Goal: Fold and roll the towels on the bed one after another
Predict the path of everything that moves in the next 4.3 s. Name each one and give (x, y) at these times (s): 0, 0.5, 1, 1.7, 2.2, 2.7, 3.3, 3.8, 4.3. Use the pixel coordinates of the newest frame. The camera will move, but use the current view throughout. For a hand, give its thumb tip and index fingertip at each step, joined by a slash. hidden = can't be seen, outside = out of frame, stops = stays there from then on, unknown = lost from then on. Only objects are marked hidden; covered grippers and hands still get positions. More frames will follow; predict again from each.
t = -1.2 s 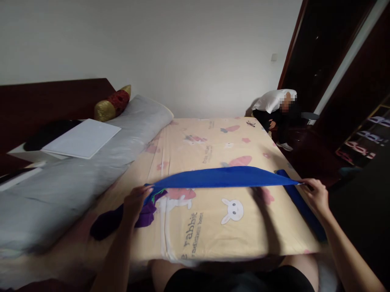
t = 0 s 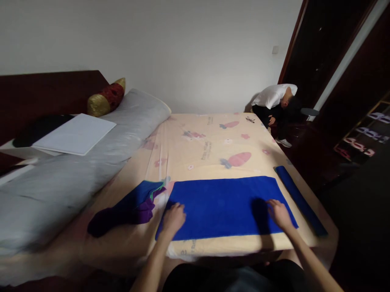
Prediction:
left hand: (184, 211)/(185, 208) (197, 218)/(195, 207) (216, 212)/(216, 200) (192, 213)/(190, 201) (196, 205)/(194, 195) (224, 194)/(225, 186) (184, 189)/(180, 183) (224, 191)/(225, 183) (185, 188)/(180, 183)
right hand: (270, 209)/(264, 203) (257, 213)/(258, 202) (239, 213)/(236, 203) (260, 210)/(260, 200) (259, 200)/(260, 192) (226, 197)/(223, 189) (267, 186)/(270, 180) (227, 191)/(225, 183) (267, 185)/(270, 180)

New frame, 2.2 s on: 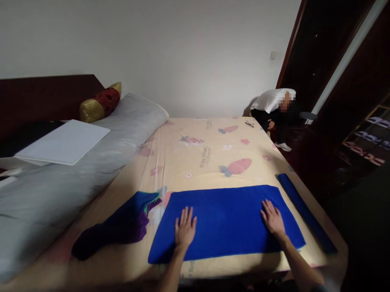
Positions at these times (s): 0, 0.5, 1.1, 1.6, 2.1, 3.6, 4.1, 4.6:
left hand: (194, 219)/(192, 208) (224, 206)/(226, 196) (182, 200)/(178, 193) (224, 203)/(225, 193) (183, 199)/(178, 194) (225, 201)/(224, 194) (225, 189)/(222, 186) (221, 182)/(222, 182)
right hand: (262, 213)/(262, 203) (227, 209)/(224, 200) (270, 196)/(273, 189) (228, 202)/(226, 193) (270, 195)/(273, 189) (231, 269)/(229, 265) unknown

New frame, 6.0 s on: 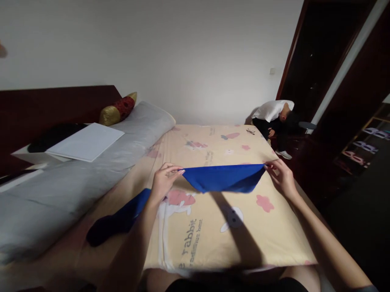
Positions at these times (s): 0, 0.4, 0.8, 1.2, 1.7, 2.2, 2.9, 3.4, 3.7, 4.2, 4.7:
blue towel: (224, 178) (228, 206) (230, 215) (229, 216) (229, 218) stops
left hand: (184, 172)/(183, 171) (199, 232)/(198, 233) (215, 229)/(217, 228) (220, 238)/(219, 222) (205, 243)/(200, 246) (202, 248)/(200, 245) (211, 236)/(211, 220) (218, 223)/(218, 210) (218, 219)/(218, 207) (214, 192)/(211, 184) (224, 211)/(226, 200)
right hand: (266, 168)/(263, 168) (265, 222)/(264, 224) (251, 225)/(247, 225) (242, 236)/(241, 221) (262, 242)/(264, 242) (264, 242)/(260, 234) (250, 237)/(255, 222) (239, 223)/(240, 210) (240, 219)/(240, 207) (238, 192)/(240, 184) (230, 210)/(228, 200)

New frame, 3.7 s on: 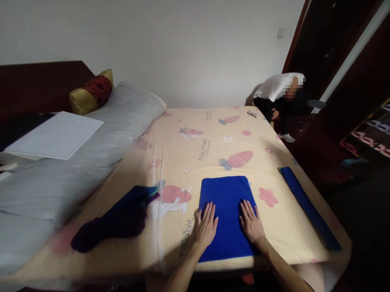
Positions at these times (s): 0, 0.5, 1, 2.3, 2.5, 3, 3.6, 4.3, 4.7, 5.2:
left hand: (216, 218)/(216, 204) (212, 186)/(208, 177) (223, 208)/(225, 196) (196, 256)/(203, 255) (196, 251)/(199, 249) (194, 250)/(202, 246) (207, 247)/(207, 243) (206, 247)/(206, 245) (217, 265)/(227, 250) (216, 267)/(226, 251)
right hand: (241, 216)/(241, 203) (238, 186)/(241, 176) (229, 206)/(227, 196) (268, 249)/(263, 248) (267, 241)/(266, 243) (267, 240)/(266, 238) (262, 238)/(262, 240) (254, 263)/(247, 245) (265, 254)/(257, 241) (255, 265)/(244, 252)

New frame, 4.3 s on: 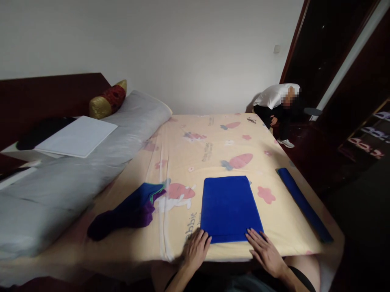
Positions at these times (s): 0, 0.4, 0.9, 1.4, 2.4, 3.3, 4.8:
left hand: (208, 237)/(209, 236) (218, 253)/(227, 239) (218, 255)/(227, 239) (197, 248)/(208, 241) (197, 244)/(200, 241) (214, 243)/(218, 239) (224, 242)/(231, 228)
right hand: (252, 251)/(246, 235) (263, 245)/(256, 233) (254, 254)/(243, 242) (264, 247)/(256, 237) (266, 238)/(260, 233) (253, 237)/(252, 240) (239, 241)/(233, 228)

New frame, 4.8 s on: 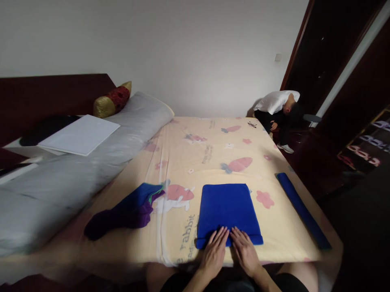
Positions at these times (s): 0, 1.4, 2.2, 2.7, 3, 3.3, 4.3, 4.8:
left hand: (221, 246)/(228, 232) (201, 249)/(207, 238) (215, 233)/(221, 222) (208, 230)/(210, 216) (226, 232)/(230, 219) (207, 229)/(207, 216) (206, 238)/(211, 232) (211, 237)/(213, 223)
right hand: (237, 245)/(230, 232) (260, 247)/(253, 234) (240, 231)/(233, 223) (246, 228)/(243, 217) (231, 231)/(227, 219) (253, 225)/(251, 213) (255, 235)/(248, 229) (245, 234)/(244, 221)

